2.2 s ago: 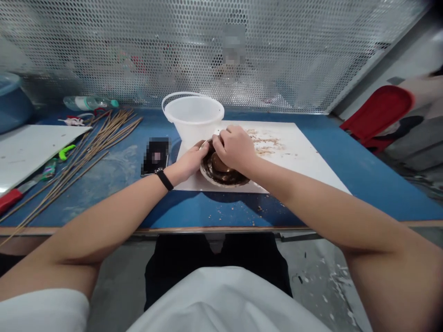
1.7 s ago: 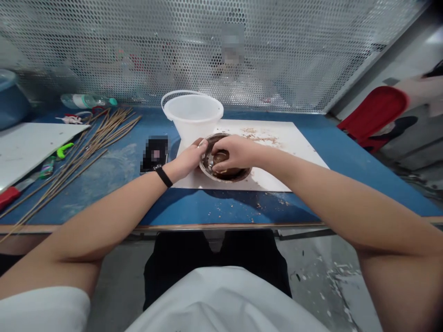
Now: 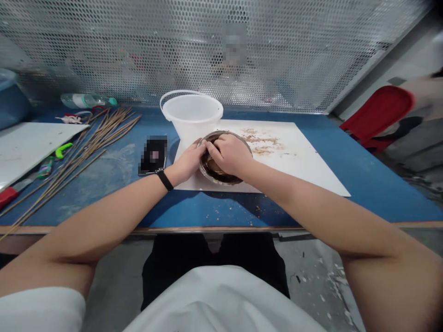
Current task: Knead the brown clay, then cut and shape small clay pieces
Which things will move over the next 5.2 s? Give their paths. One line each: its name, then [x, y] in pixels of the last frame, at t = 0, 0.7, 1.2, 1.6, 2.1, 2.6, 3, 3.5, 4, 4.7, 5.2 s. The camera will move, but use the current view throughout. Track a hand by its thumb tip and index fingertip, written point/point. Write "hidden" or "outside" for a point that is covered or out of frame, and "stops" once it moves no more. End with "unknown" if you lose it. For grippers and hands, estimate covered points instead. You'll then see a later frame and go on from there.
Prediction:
right hand: [206, 143]/[212, 154] [219, 153]/[215, 152] [210, 143]/[213, 144] [210, 171]/[215, 164] [208, 137]/[215, 142] [222, 160]/[210, 151] [211, 167]/[203, 150] [205, 167]/[207, 156] [207, 155]/[217, 138] [207, 150]/[213, 146] [205, 174]/[209, 162]

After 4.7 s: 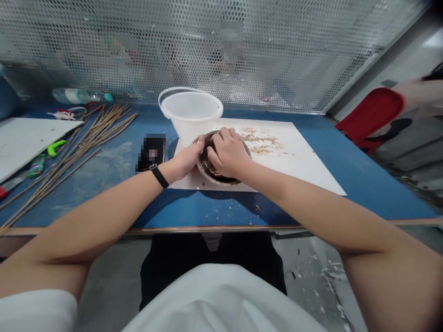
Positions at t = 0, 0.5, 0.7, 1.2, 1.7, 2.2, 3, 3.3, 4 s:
brown clay lump: [217, 160] [221, 164] [219, 161] [221, 163] [218, 156] [213, 157] [218, 162] [226, 164] [220, 162]
right hand: [206, 149]/[212, 145] [204, 173]/[208, 161] [206, 153]/[209, 148] [221, 175]/[205, 156] [206, 162]/[215, 150] [201, 153]/[206, 133] [208, 146]/[214, 142] [212, 169]/[218, 168] [215, 172]/[211, 161]

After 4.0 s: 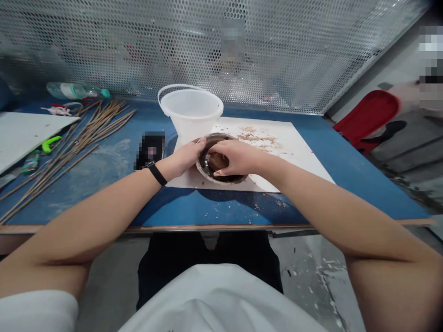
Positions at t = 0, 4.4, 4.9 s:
right hand: [214, 171]/[210, 160] [201, 149]/[206, 144] [211, 172]/[210, 154]

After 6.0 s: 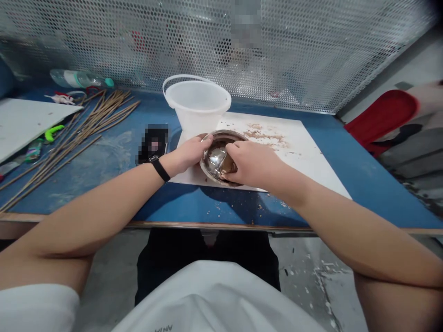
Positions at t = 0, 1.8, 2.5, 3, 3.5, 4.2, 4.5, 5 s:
brown clay lump: [233, 164] [223, 161] [221, 164] [221, 153] [229, 151] [220, 149] [242, 126] [260, 116]
right hand: [224, 172]/[227, 158] [213, 150]/[220, 150] [209, 167]/[209, 161] [219, 167]/[223, 142] [225, 162]/[221, 138] [218, 159]/[212, 131] [239, 135]/[239, 115] [263, 103]/[256, 108]

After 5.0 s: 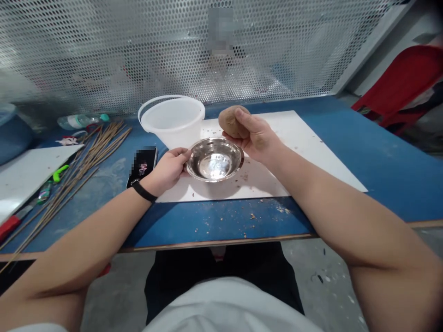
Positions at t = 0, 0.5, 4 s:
brown clay lump: [234, 122] [223, 149] hidden
steel bowl: [215, 160] [226, 158] [222, 157]
left hand: [193, 151]/[194, 155] [208, 162]/[209, 163] [191, 151]/[180, 142]
right hand: [231, 109]/[229, 114] [219, 164]/[217, 144] unknown

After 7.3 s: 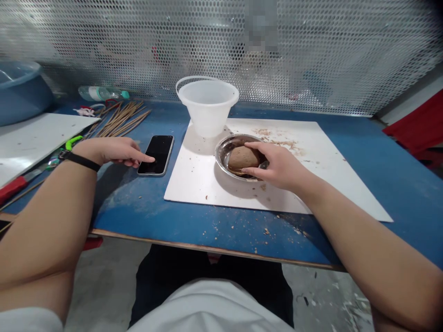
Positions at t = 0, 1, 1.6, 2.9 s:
smartphone: [156, 155] [156, 155] [156, 155] [149, 141]

